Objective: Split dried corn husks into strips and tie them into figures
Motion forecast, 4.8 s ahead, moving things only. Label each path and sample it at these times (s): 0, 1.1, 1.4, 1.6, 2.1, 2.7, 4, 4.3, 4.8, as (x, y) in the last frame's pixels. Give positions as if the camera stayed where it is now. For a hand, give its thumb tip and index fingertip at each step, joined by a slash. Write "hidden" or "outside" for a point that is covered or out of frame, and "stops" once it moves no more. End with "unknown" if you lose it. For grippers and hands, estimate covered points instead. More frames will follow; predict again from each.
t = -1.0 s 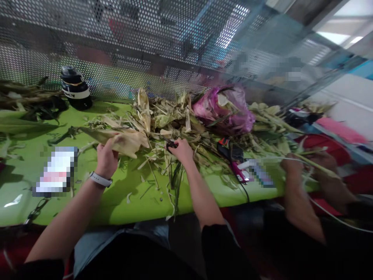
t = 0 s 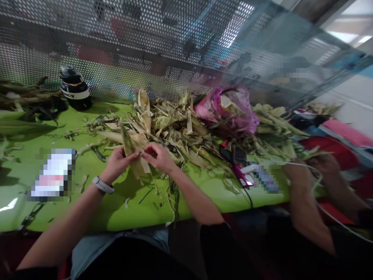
wide pale corn husk leaf: (133, 153) (141, 143) (140, 146) (139, 148) (137, 145) (152, 158) (149, 149) (149, 149) (147, 151)
left hand: (141, 154)/(138, 151) (139, 159)/(133, 139) (132, 153)/(129, 138) (134, 151)/(134, 146) (130, 144)/(131, 157) (150, 168)/(145, 170) (143, 157)/(139, 162) (143, 157)/(139, 163) (144, 164)/(143, 167)
right hand: (145, 153)/(147, 155) (147, 152)/(149, 158) (145, 153)/(149, 159) (142, 156)/(146, 161) (145, 156)/(147, 156) (164, 136)/(158, 139) (149, 153)/(148, 150) (145, 159)/(144, 154) (145, 161)/(145, 157)

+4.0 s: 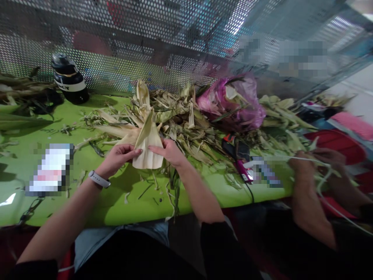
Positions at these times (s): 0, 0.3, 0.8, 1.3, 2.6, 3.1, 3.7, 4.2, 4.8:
wide pale corn husk leaf: (148, 144) (148, 144) (145, 146) (145, 146) (218, 121) (268, 124) hidden hidden hidden
narrow corn husk strip: hidden hidden hidden hidden hidden (113, 139) (128, 139) (136, 142) (136, 139)
left hand: (141, 152)/(138, 157) (141, 153)/(137, 158) (142, 159)/(141, 162) (142, 161)/(143, 162) (125, 154)/(126, 159) (105, 135)/(106, 134) (138, 150)/(136, 152) stops
right hand: (147, 148)/(147, 145) (144, 155)/(142, 149) (143, 157)/(144, 152) (144, 156)/(143, 151) (235, 130)/(234, 139) (271, 138)/(290, 145) (172, 132)/(176, 129) (184, 146)/(183, 147) (169, 149)/(174, 148)

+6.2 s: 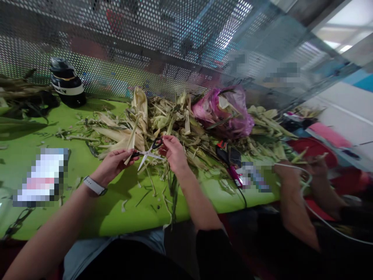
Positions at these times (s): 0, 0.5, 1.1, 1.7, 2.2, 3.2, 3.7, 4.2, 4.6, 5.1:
black-handled scissors: (148, 152) (146, 152) (151, 155) (163, 154) (169, 153) hidden hidden hidden hidden hidden
narrow corn husk strip: (132, 141) (134, 142) (138, 143) (135, 141) (141, 144) (149, 154) (144, 155) (133, 139) (126, 146) (129, 143)
left hand: (133, 153)/(136, 153) (134, 155)/(137, 153) (137, 158)/(139, 159) (130, 154)/(132, 156) (133, 158)/(135, 162) (141, 168)/(138, 171) (132, 157)/(129, 158) (140, 155)/(139, 155) (140, 156)/(140, 161) (138, 156)/(136, 160)
right hand: (163, 140)/(164, 140) (146, 156)/(146, 147) (144, 162)/(145, 156) (157, 157)/(160, 158) (161, 155)/(163, 156) (146, 160)/(147, 157) (159, 152)/(161, 155) (143, 155)/(145, 159) (141, 157)/(142, 164) (141, 169)/(137, 156)

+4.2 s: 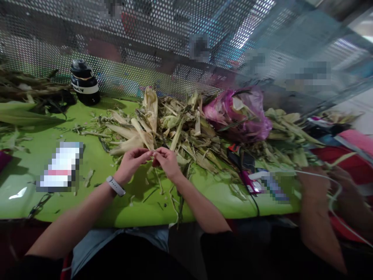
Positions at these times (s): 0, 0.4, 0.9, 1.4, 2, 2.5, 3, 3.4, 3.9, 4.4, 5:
narrow corn husk strip: (143, 136) (137, 142) (140, 140) (145, 143) (140, 145) (148, 141) (152, 143) (142, 144) (140, 141) (143, 144) (143, 144)
left hand: (150, 151)/(148, 152) (149, 153)/(149, 157) (148, 152)/(146, 156) (148, 159)/(146, 162) (147, 156)/(150, 159) (150, 158)/(153, 159) (154, 161)/(152, 164) (154, 162)/(152, 162) (148, 151)/(148, 155) (153, 157)/(151, 158) (151, 159)/(148, 159)
right hand: (152, 152)/(154, 156) (150, 154)/(151, 161) (150, 165)/(146, 153) (152, 167)/(144, 166) (151, 158)/(153, 159) (151, 155)/(154, 155) (155, 151)/(155, 153) (152, 154)/(155, 159) (153, 153)/(156, 159) (155, 152)/(159, 158) (158, 163)/(157, 157)

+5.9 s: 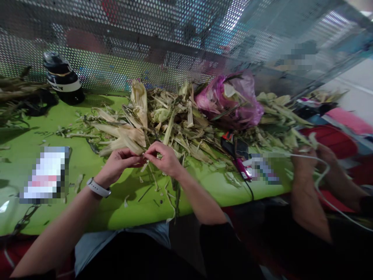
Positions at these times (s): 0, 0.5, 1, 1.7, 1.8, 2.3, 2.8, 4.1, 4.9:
narrow corn husk strip: (132, 144) (133, 145) (132, 141) (132, 138) (133, 137) (134, 136) (136, 138) (137, 138) (140, 139)
right hand: (145, 155)/(146, 158) (145, 156)/(146, 146) (145, 155)/(143, 148) (147, 157)/(145, 151) (147, 159)/(144, 156) (146, 154)/(146, 154) (148, 152)/(146, 140) (148, 151)/(149, 148) (145, 153)/(146, 153)

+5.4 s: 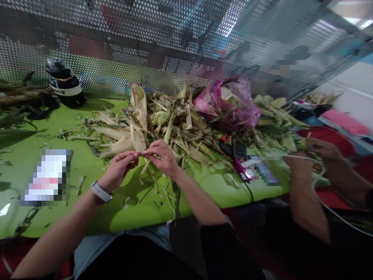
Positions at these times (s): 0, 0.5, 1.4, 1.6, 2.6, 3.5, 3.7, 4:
right hand: (145, 156)/(143, 153) (146, 155)/(146, 155) (147, 156)/(146, 144) (147, 156)/(144, 147) (146, 158)/(145, 158) (149, 155)/(149, 150) (147, 158)/(145, 155) (146, 156)/(145, 155)

